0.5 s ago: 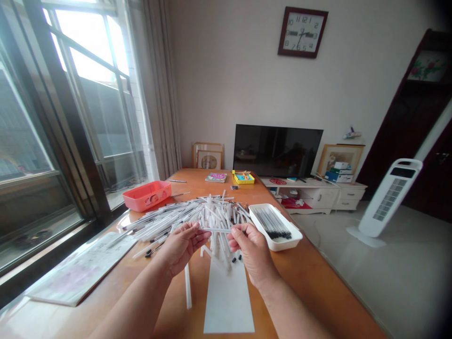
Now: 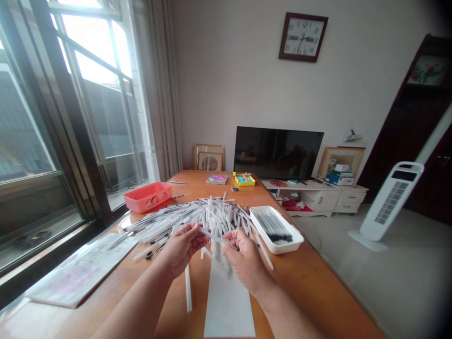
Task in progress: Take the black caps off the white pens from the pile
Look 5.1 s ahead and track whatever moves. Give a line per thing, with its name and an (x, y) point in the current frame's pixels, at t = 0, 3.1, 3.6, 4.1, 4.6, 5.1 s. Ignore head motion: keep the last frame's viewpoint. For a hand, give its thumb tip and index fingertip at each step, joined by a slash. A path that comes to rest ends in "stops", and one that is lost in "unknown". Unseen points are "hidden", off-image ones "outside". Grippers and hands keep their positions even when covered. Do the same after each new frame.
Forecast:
translucent white pen: (214, 236) (280, 224) hidden hidden hidden hidden
right hand: (225, 244)/(226, 240) (278, 222)/(277, 217) (263, 224)/(260, 221) (249, 232)/(245, 232) (253, 236)/(251, 237) (234, 241)/(233, 245)

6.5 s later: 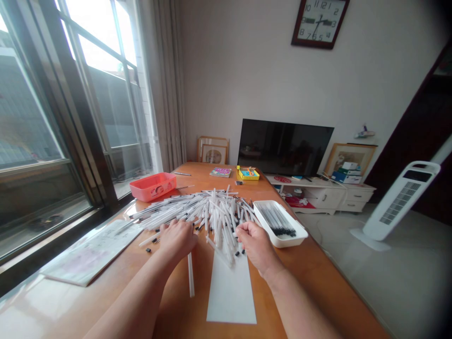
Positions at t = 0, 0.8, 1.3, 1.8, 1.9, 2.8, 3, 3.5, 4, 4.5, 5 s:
translucent white pen barrel: (218, 251) (218, 251) (218, 251) (216, 249) (216, 250) (250, 218) (251, 219) (250, 221) (235, 222) (218, 219) (200, 231)
thin black ink refill: hidden (198, 213) (201, 218) (201, 214) (201, 212) (210, 213) (212, 215) (221, 218) (228, 221) hidden hidden
left hand: (190, 235)/(190, 237) (189, 218)/(187, 216) (190, 217)/(187, 217) (189, 214)/(185, 215) (189, 213)/(185, 214) (196, 212)/(192, 214) (197, 213)/(193, 215) (204, 218)/(202, 218) (221, 231)/(224, 219) (207, 211)/(213, 213) (205, 214)/(210, 211)
right hand: (238, 230)/(237, 233) (237, 229)/(240, 230) (235, 235)/(237, 238) (222, 257)/(226, 257) (223, 257)/(225, 258) (251, 219)/(253, 219) (251, 219)/(254, 219) (246, 220)/(248, 220) (239, 222)/(239, 224) (235, 234)/(234, 234) (246, 246)/(244, 245)

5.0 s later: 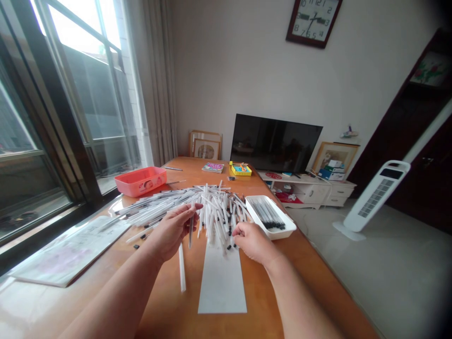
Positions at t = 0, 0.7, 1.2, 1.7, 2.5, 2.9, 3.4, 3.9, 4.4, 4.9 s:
translucent white pen barrel: (191, 226) (198, 235) (211, 235) (212, 236) (211, 238) (213, 239) (214, 238) stops
small pen tip: hidden (225, 237) (226, 227) (224, 232) (222, 234) hidden hidden hidden hidden hidden
left hand: (196, 209)/(202, 206) (209, 220)/(215, 219) (219, 237)/(222, 238) stops
right hand: (237, 240)/(235, 239) (229, 241)/(230, 238) (230, 231)/(231, 227) (226, 235)/(228, 231) (225, 235)/(226, 233) (225, 228)/(231, 243) stops

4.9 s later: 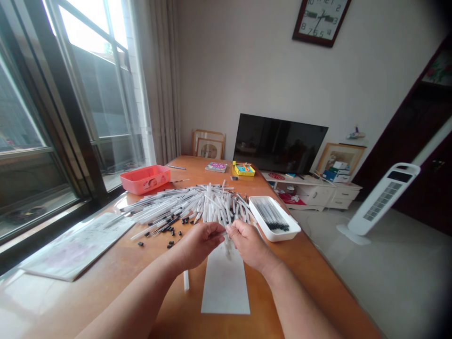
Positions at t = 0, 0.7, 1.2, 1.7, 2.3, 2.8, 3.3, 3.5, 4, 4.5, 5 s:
translucent white pen barrel: (219, 234) (222, 230) (221, 232) (224, 225) (231, 221) (229, 221) (230, 216) (226, 218) (216, 221) stops
left hand: (224, 238)/(225, 241) (223, 235)/(221, 242) (222, 235)/(220, 242) (207, 223)/(209, 224) (159, 226)/(161, 222) (163, 219)/(164, 219) (207, 222)/(203, 222) (207, 222)/(205, 223) (202, 214)/(202, 212) (206, 211)/(206, 214) (210, 212)/(209, 213)
right hand: (230, 227)/(237, 240) (236, 218)/(234, 235) (229, 222)/(229, 237) (242, 215)/(239, 225) (248, 211)/(245, 222) (248, 212)/(245, 223) (249, 211)/(244, 214) (247, 212)/(242, 215) (231, 226)/(230, 225) (220, 234)/(215, 234) (221, 232)/(218, 234)

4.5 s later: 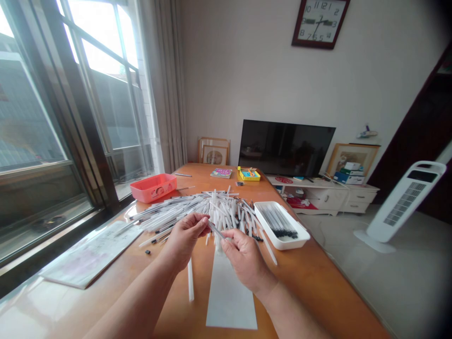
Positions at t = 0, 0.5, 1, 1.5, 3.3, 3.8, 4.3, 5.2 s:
translucent white pen barrel: (218, 231) (219, 231) (220, 225) (253, 201) hidden hidden hidden hidden
left hand: (209, 219)/(210, 222) (213, 220)/(212, 221) (201, 214)/(200, 215) (200, 213)/(199, 209) (166, 209)/(167, 209) (163, 235)/(167, 233) unknown
right hand: (223, 243)/(219, 243) (224, 241)/(221, 243) (237, 230)/(234, 240) (268, 213)/(264, 216) (277, 219)/(275, 215) (256, 226)/(252, 227) (252, 227)/(248, 229) (226, 241)/(225, 246)

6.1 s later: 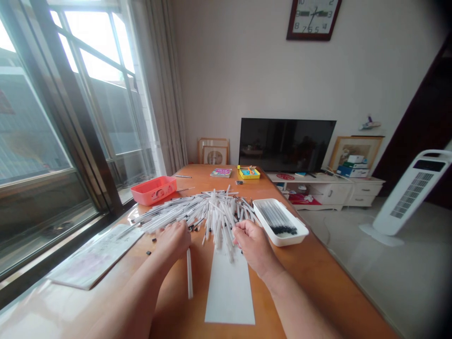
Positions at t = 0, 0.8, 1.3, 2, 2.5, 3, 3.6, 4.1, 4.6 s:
translucent white pen barrel: (237, 227) (239, 230) (236, 233) (220, 235) (223, 235) (225, 236) (219, 234) stops
thin black ink refill: hidden (198, 220) (202, 225) (212, 232) hidden hidden hidden hidden hidden
left hand: (187, 234)/(188, 235) (184, 217)/(183, 217) (186, 219)/(183, 221) (209, 226)/(213, 224) (184, 230)/(183, 228) unknown
right hand: (235, 228)/(234, 233) (243, 233)/(240, 233) (239, 236)/(235, 237) (231, 243)/(228, 244) stops

